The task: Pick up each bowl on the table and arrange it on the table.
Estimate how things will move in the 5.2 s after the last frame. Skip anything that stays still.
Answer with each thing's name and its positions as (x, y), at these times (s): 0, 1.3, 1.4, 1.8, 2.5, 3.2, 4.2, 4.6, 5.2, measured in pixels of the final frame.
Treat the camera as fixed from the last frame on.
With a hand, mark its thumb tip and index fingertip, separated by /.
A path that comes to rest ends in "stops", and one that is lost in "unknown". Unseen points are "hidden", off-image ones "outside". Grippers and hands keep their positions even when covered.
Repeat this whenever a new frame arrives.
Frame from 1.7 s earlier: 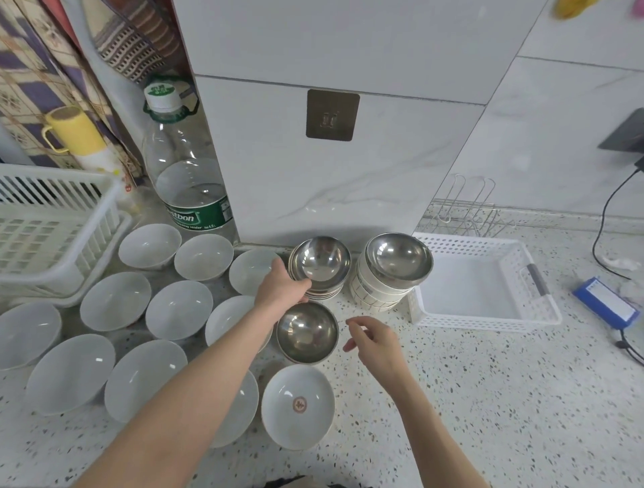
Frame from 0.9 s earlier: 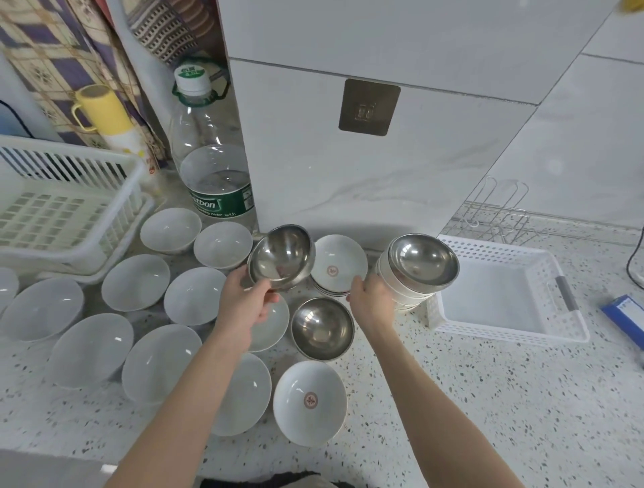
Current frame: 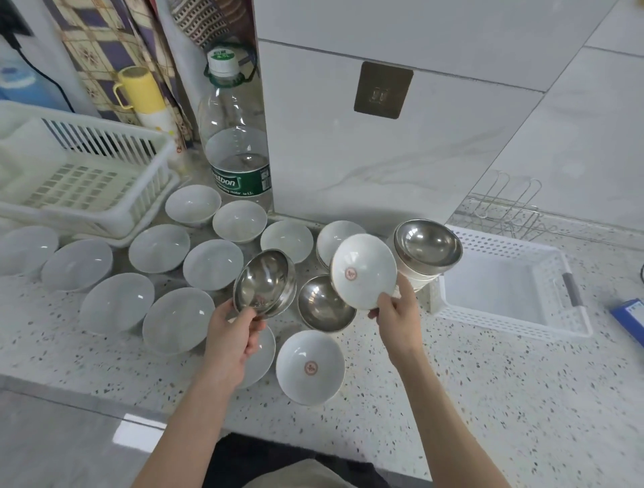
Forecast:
stainless steel bowl: (265, 283) (314, 309) (323, 307) (381, 316) (386, 320) stops
white bowl with red emblem: (363, 271) (378, 390) stops
left hand: (258, 307)/(260, 304) (291, 329)/(290, 307) (299, 327)/(301, 303) (355, 319)/(356, 289) (374, 319)/(359, 300) (359, 362)/(351, 333) (359, 357)/(343, 335) (326, 273)/(311, 265) (324, 259)/(319, 236)
right hand: (384, 297)/(386, 266) (396, 425)/(409, 399) (396, 408)/(413, 397) (420, 327)/(409, 336) (414, 333)/(409, 333) (416, 356)/(411, 360) (412, 374)/(406, 378) (418, 319)/(410, 331) (400, 312)/(392, 326)

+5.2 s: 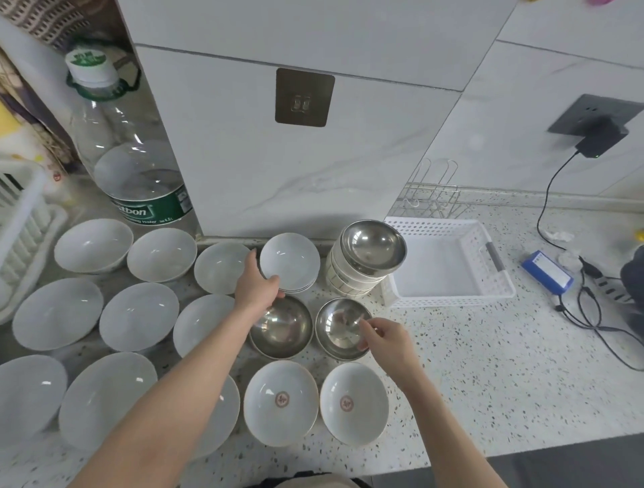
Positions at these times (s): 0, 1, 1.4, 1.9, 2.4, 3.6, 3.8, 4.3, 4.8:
plain white bowl: (290, 261) (233, 257) (224, 272) (221, 287) (247, 306) (328, 344) (331, 351) (328, 364) (339, 368)
pale bluish-white bowl: hidden (293, 263) (291, 263) (295, 264) (343, 301) (409, 337) (409, 335) (404, 332) (403, 331)
left hand: (272, 278)/(261, 253) (226, 287)/(219, 251) (218, 302)/(212, 269) (216, 317)/(208, 279) (236, 336)/(234, 300) (317, 376)/(307, 339) (320, 382)/(305, 342) (317, 393)/(301, 354) (325, 399)/(314, 357)
right hand: (360, 321)/(356, 337) (312, 273)/(316, 293) (312, 280)/(318, 280) (322, 279)/(322, 263) (367, 328)/(364, 304) (435, 357)/(430, 335) (433, 353)/(429, 331) (428, 351)/(424, 328) (424, 345)/(425, 330)

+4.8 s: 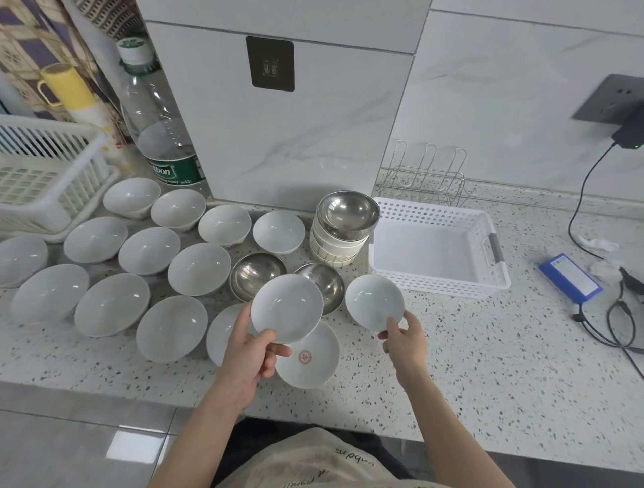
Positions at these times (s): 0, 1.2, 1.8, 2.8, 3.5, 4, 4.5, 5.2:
plain white bowl: (287, 308) (380, 364) (375, 367) stops
stainless steel bowl: (347, 214) (347, 214) (347, 214) (347, 214) (348, 213) (294, 195) (265, 217) (304, 256)
ivory ceramic bowl: hidden hidden hidden hidden hidden (345, 220) (342, 221) (439, 299)
left hand: (273, 335)/(269, 297) (378, 397)/(357, 326) (361, 397)/(346, 328) (339, 281)/(323, 261) (332, 219)/(319, 198) (279, 214)/(281, 205) (248, 236)/(252, 228) (285, 274)/(294, 267)
right hand: (391, 317)/(400, 307) (405, 375)/(394, 362) (399, 376)/(390, 364) (411, 293)/(404, 294) (385, 275)/(377, 276) (362, 226)/(381, 227) (365, 236)/(370, 222) (448, 337)/(460, 317)

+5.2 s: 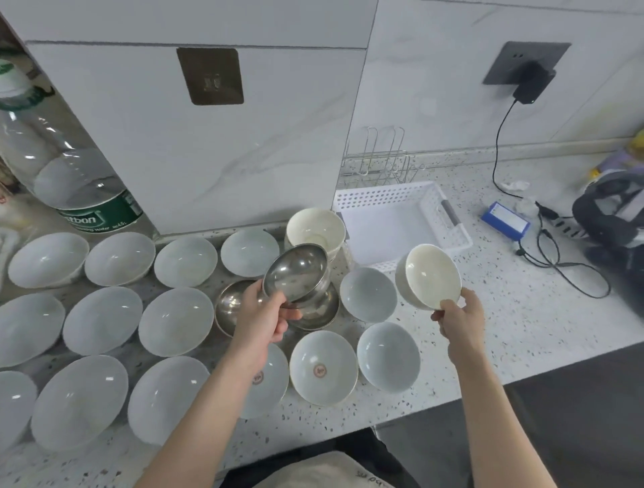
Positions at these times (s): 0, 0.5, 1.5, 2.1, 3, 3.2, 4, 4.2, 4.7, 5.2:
stainless steel bowl: (297, 275) (353, 283) (399, 306) (467, 334) (448, 342) stops
off-white deep bowl: (315, 231) (315, 231) (315, 231) (315, 231) (315, 231) (315, 231) (315, 231) (315, 233) (315, 229) (264, 233)
left hand: (283, 300)/(289, 289) (344, 308)/(336, 293) (392, 329)/(373, 310) (453, 345)/(438, 314) (457, 371)/(405, 319) (454, 371)/(403, 320) (311, 243)/(284, 247) (310, 245)/(293, 236) (300, 253)/(295, 220) (256, 263)/(248, 229)
right hand: (445, 308)/(448, 286) (453, 304)/(448, 281) (443, 287)/(441, 278) (481, 314)/(489, 336) (465, 335)/(454, 329) (464, 337)/(452, 330) (409, 263)/(399, 263) (396, 265)/(388, 266) (378, 269)/(369, 270) (328, 247)/(335, 249)

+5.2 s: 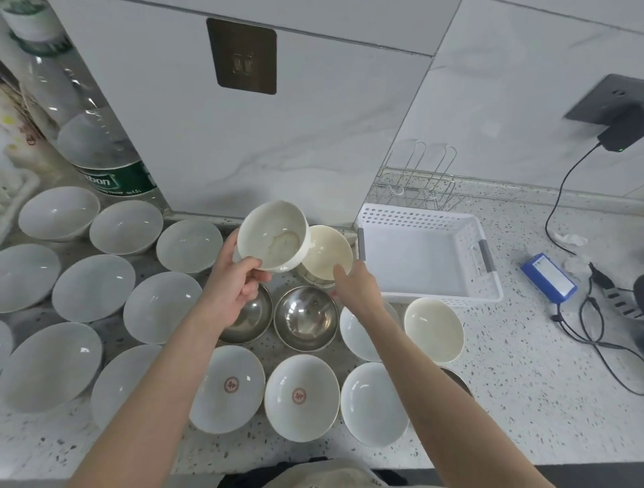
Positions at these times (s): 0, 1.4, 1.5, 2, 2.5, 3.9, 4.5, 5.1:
off-white deep bowl: (274, 236) (344, 291) (368, 300) (433, 333) (440, 348) (524, 384) (523, 408) (509, 402)
pale yellow bowl: (326, 254) (483, 290) (518, 305) (520, 343) (498, 337) (491, 331) stops
left hand: (257, 267)/(258, 228) (329, 321)/(326, 280) (355, 330)/(355, 292) (420, 364)/(412, 323) (425, 376)/(417, 338) (489, 401)/(494, 352) (527, 422)/(493, 362) (507, 442)/(480, 364)
right hand: (339, 266)/(347, 267) (491, 327)/(506, 295) (523, 342)/(539, 311) (534, 369)/(537, 333) (515, 360)/(513, 325) (549, 354)/(527, 357) (537, 403)/(524, 391) (527, 400)/(510, 382)

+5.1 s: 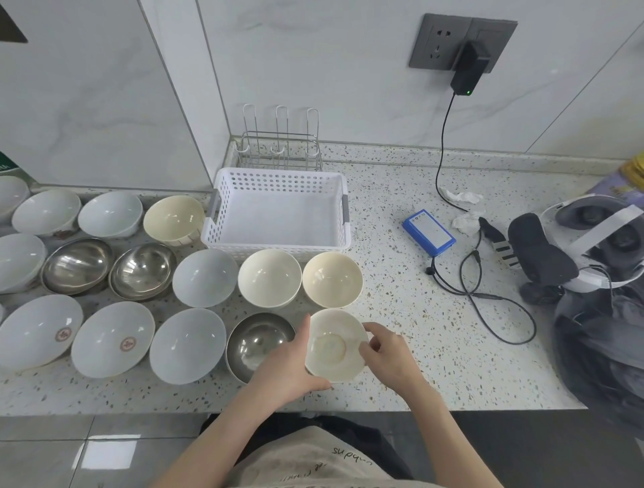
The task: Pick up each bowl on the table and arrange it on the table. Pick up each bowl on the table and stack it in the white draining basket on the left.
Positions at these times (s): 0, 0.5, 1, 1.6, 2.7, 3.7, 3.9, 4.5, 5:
left hand: (329, 383)/(313, 308) (329, 384)/(308, 306) (283, 335)/(283, 317) outside outside outside outside outside outside
right hand: (365, 344)/(352, 329) (360, 342)/(352, 329) (356, 304)/(349, 309) (31, 342)/(29, 350) outside outside outside outside outside

